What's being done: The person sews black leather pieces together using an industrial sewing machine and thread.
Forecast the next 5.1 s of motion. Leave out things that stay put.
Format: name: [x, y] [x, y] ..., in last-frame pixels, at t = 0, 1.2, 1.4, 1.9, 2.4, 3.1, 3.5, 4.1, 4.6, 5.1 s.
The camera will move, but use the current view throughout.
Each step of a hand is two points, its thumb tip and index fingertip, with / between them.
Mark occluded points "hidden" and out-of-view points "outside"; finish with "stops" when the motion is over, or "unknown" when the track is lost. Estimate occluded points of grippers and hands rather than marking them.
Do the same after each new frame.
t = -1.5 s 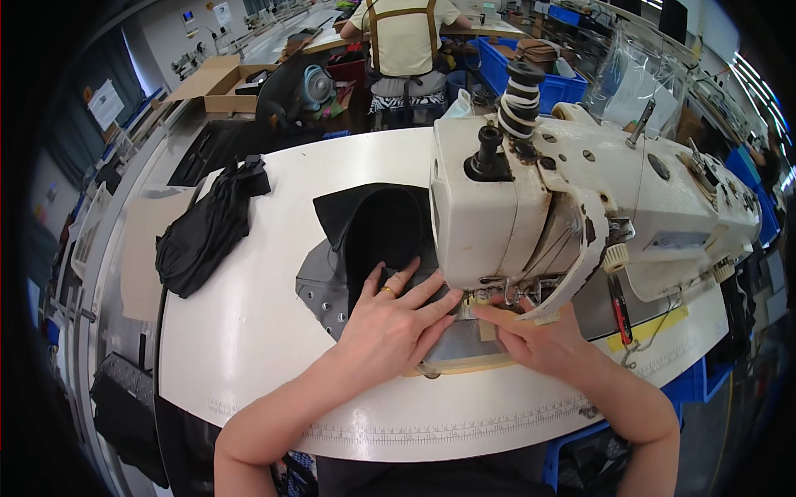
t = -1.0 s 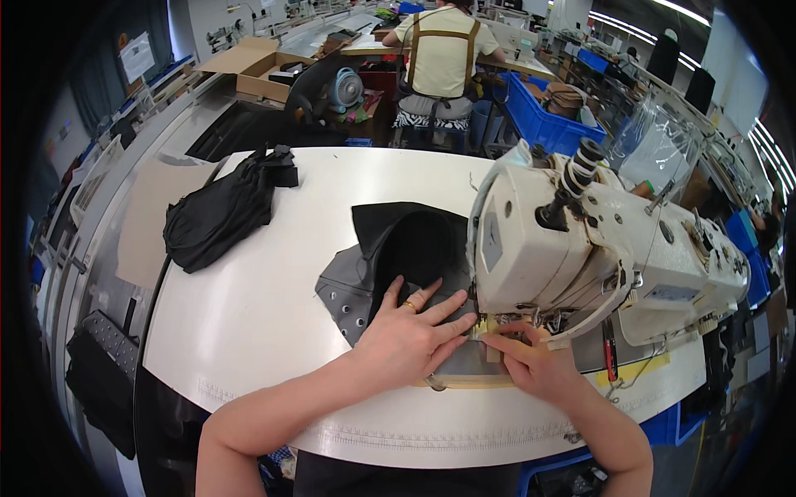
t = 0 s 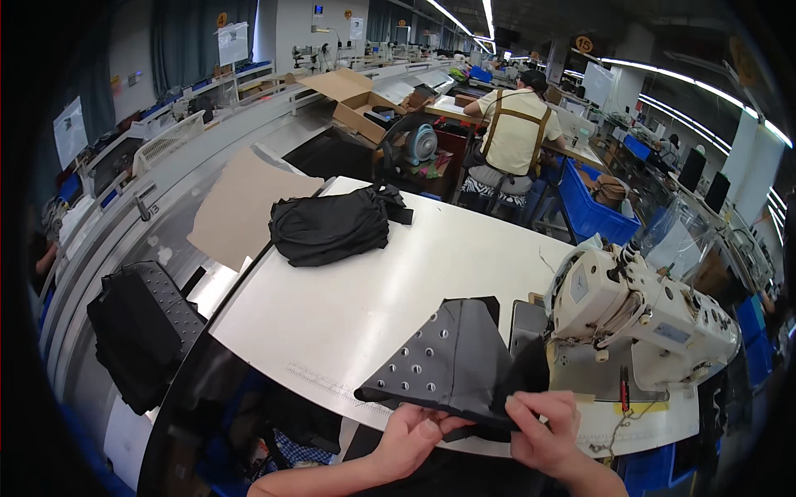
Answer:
black and gray leather piece with metal eyelets: [460, 367] [521, 412] [522, 411] [492, 369] [493, 368] [492, 369] [478, 359] [463, 354] [491, 412] [510, 406]
left hand: [431, 421]/[456, 381] [521, 439]/[527, 411] [512, 437]/[521, 401] [509, 381]/[507, 334] [515, 383]/[516, 334] [529, 386]/[521, 336] [501, 377]/[492, 337] [396, 334]/[430, 320] [455, 403]/[463, 365] [459, 435]/[477, 413]
right hand: [519, 417]/[503, 403] [579, 391]/[601, 348] [580, 394]/[601, 355] [548, 394]/[572, 355] [549, 378]/[577, 334] [544, 386]/[572, 343] [513, 394]/[549, 333] [524, 355]/[514, 372] [533, 412]/[536, 376] [533, 447]/[527, 426]

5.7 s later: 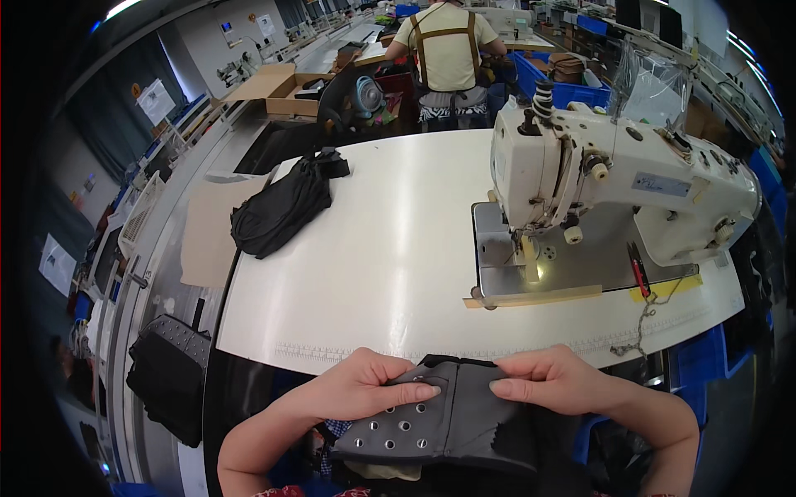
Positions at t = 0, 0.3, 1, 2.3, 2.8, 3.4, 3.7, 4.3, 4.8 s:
black and gray leather piece with metal eyelets: [445, 417] [449, 413] [467, 432] [476, 442] [475, 442] [479, 443] [478, 443] [473, 448] [368, 434]
left hand: [431, 391]/[427, 397] [436, 388]/[442, 379] [468, 420]/[471, 407] [465, 439]/[476, 411] [458, 439]/[474, 412] [457, 443]/[480, 416] [461, 438]/[478, 412] [469, 433]/[477, 416] [338, 409]/[341, 392]
right hand: [496, 388]/[479, 387] [480, 382]/[474, 383] [491, 409]/[486, 393] [501, 425]/[491, 415] [497, 425]/[490, 416] [501, 437]/[492, 424] [493, 435]/[487, 424] [491, 436]/[481, 419] [394, 416]/[399, 404]

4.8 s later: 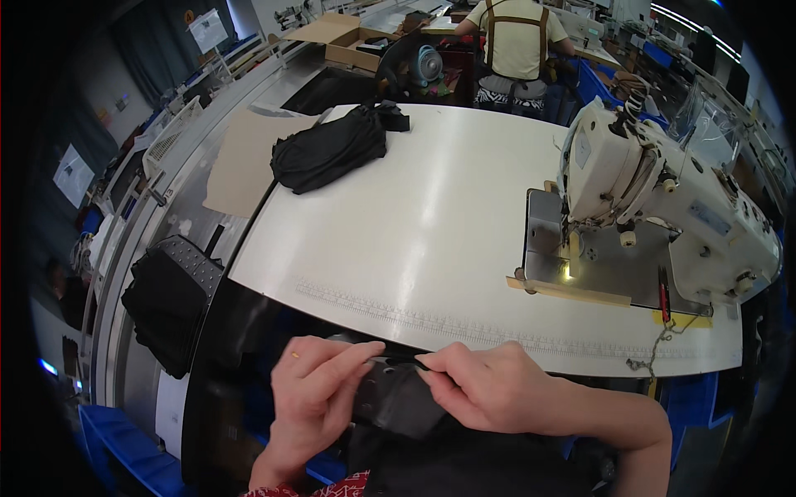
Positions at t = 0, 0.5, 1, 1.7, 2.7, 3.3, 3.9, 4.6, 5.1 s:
black and gray leather piece with metal eyelets: [396, 395] [481, 276] [496, 276] [499, 263] [501, 240] [498, 246] [502, 234] [500, 259] [494, 256]
left hand: [366, 363]/[377, 344] [531, 246]/[539, 241] [547, 244]/[555, 233] [547, 233]/[568, 220] [552, 275]/[572, 261] [527, 270]/[550, 255] [562, 277]/[548, 255] [538, 262]/[533, 252] [538, 262]/[537, 254]
right hand: [428, 380]/[437, 368] [545, 276]/[537, 287] [557, 277]/[554, 287] [558, 270]/[556, 287] [558, 271]/[551, 289] [560, 266]/[556, 286] [567, 248]/[563, 285] [573, 286]/[575, 276] [574, 285]/[577, 277]

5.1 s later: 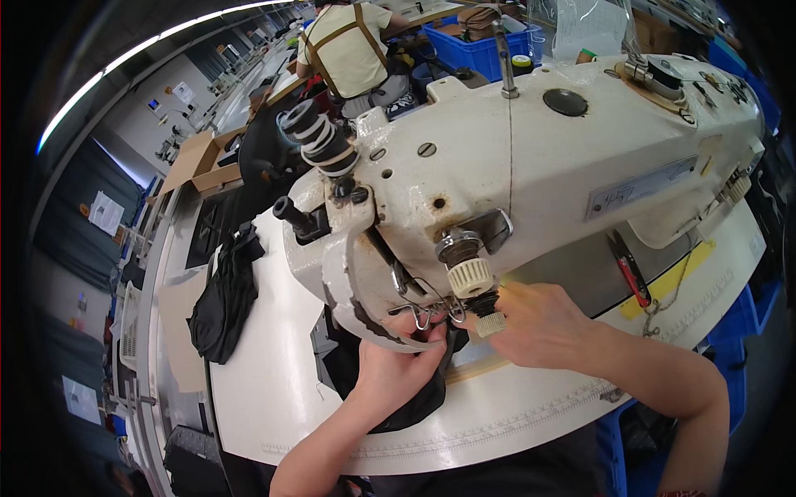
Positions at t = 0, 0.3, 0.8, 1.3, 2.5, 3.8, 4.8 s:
black and gray leather piece with metal eyelets: [379, 363] [377, 350] [378, 334] [379, 328] [372, 310] [374, 304] [369, 303]
left hand: [440, 331]/[435, 322] [442, 343]/[451, 319] [439, 353]/[453, 317] [437, 343]/[450, 307] [440, 331]/[449, 314] [439, 310]/[444, 295] [438, 319]/[445, 301]
right hand: [497, 333]/[493, 327] [501, 339]/[485, 331] [512, 338]/[482, 337] [515, 326]/[490, 323] [500, 326]/[465, 318] [516, 320]/[477, 315] [494, 319]/[470, 313]

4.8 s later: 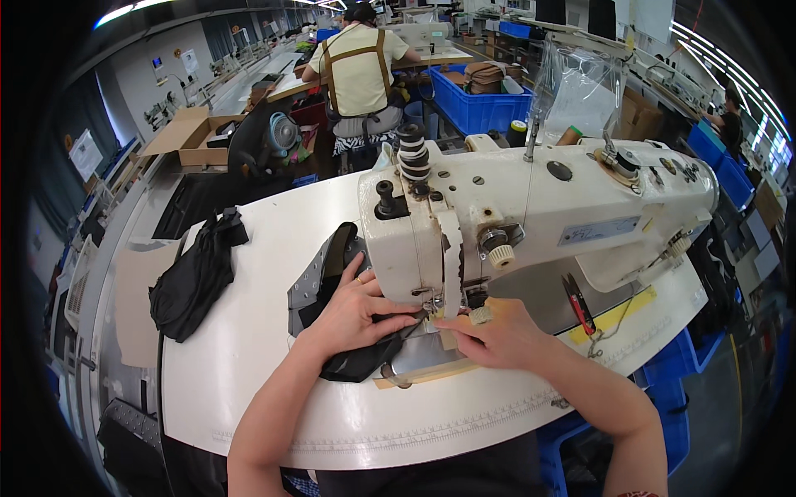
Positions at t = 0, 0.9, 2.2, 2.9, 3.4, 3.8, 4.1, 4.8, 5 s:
black and gray leather piece with metal eyelets: [348, 304] [344, 306] [372, 424] [362, 428] [341, 442] [374, 472] [376, 470] [371, 475] [369, 470]
left hand: [410, 328]/[417, 313] [407, 325]/[414, 310] [346, 396]/[339, 356] [362, 423]/[342, 375] [350, 440]/[305, 394] [361, 453]/[354, 433] [373, 458]/[366, 442] [355, 456]/[324, 392] [354, 449]/[330, 391]
right hand: [461, 332]/[441, 324] [466, 337]/[439, 327] [423, 437]/[398, 368] [361, 464]/[363, 446] [384, 446]/[329, 427] [397, 480]/[348, 455] [405, 466]/[342, 456] [368, 441]/[334, 404] [361, 436]/[327, 404]

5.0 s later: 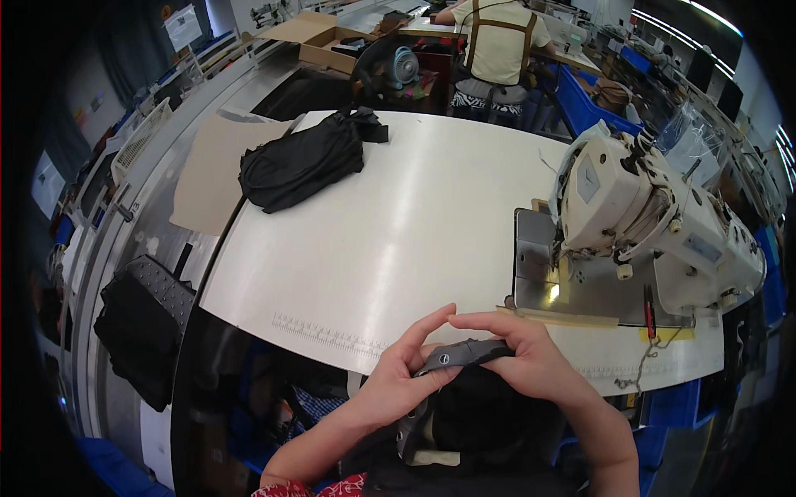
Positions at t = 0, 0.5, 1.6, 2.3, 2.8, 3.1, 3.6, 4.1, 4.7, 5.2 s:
black and gray leather piece with metal eyelets: [465, 395] [468, 407] [467, 413] [512, 432] [361, 202] [441, 266] [471, 278] [477, 263] [475, 259] [500, 263]
left hand: [459, 370]/[450, 306] [458, 386]/[464, 357] outside/[492, 468] [489, 444]/[509, 421] [456, 357]/[499, 301] [487, 343]/[505, 307] [518, 313]/[535, 286] [517, 296]/[537, 278] [518, 292]/[531, 277] [437, 251]/[451, 241]
right hand: [473, 357]/[454, 316] [490, 426]/[490, 357] unknown

